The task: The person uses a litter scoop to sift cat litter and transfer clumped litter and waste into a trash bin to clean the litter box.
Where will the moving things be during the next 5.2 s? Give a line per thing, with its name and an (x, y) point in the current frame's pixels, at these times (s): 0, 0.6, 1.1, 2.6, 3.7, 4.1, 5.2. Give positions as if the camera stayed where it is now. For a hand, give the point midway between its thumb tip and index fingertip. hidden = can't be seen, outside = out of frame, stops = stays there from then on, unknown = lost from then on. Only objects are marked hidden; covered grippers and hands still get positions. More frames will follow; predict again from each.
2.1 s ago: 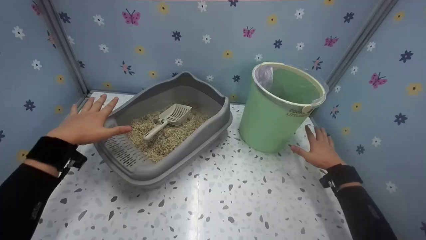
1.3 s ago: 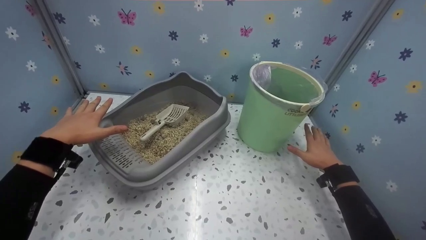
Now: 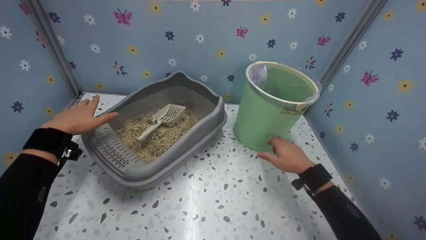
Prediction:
gray plastic litter box: (157, 131) (157, 131) (158, 130) (171, 135) (182, 137) (187, 138) (194, 139)
left hand: (102, 102) (99, 109) (95, 117) (112, 134) (127, 146) (134, 147) (143, 151)
right hand: (258, 146) (200, 138) (187, 140) (205, 133) (219, 144) (222, 144) (230, 145)

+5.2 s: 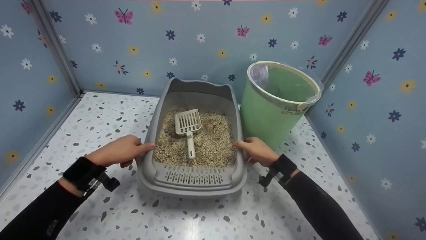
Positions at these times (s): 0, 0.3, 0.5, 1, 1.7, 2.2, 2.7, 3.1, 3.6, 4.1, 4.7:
white slotted litter scoop: (188, 127) (188, 127) (188, 127) (188, 127) (184, 124) (182, 123) (173, 121) (189, 105) (198, 102) (202, 108) (204, 106)
left hand: (143, 150) (144, 151) (145, 150) (152, 133) (153, 130) stops
right hand: (230, 144) (231, 144) (232, 145) (231, 133) (186, 148) (190, 146) (191, 131) (205, 109) (211, 102) (215, 107) (220, 107)

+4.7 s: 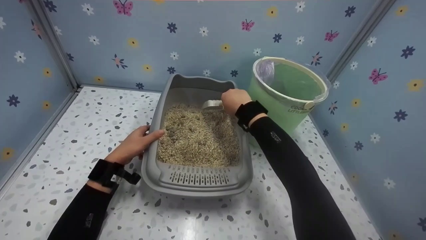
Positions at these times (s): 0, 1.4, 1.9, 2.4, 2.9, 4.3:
white slotted litter scoop: (213, 106) (218, 117) (213, 118) (232, 124) (234, 132) (224, 127)

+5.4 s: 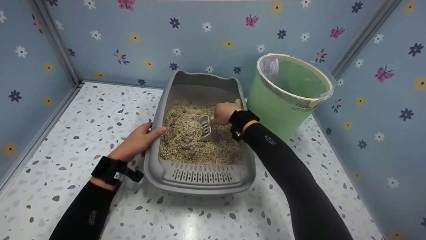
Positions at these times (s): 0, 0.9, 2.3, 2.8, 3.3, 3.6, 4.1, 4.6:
white slotted litter scoop: (206, 126) (191, 130) (183, 130) (181, 126) stops
right hand: (211, 121) (197, 126) (196, 124) (196, 123) stops

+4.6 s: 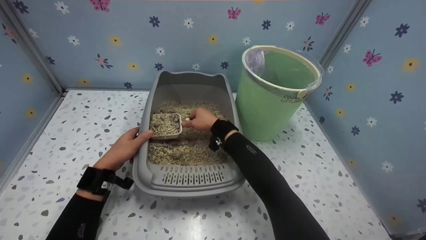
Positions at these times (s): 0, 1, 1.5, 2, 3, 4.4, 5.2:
white slotted litter scoop: (168, 125) (168, 120) (170, 117) (176, 109) (187, 103) (190, 94) (189, 93)
right hand: (185, 120) (184, 118) (187, 116) (192, 114) (202, 114) (205, 106) (205, 107)

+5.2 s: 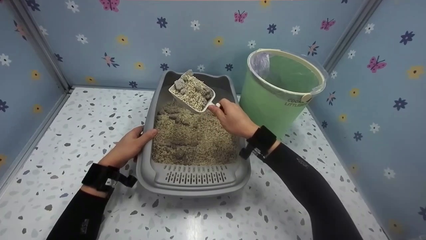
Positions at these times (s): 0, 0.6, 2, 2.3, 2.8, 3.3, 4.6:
white slotted litter scoop: (194, 94) (194, 98) (197, 103) (198, 106) (205, 113) (206, 111) (211, 121)
right hand: (209, 108) (209, 110) (213, 114) (216, 114) (224, 117) (229, 114) (227, 120)

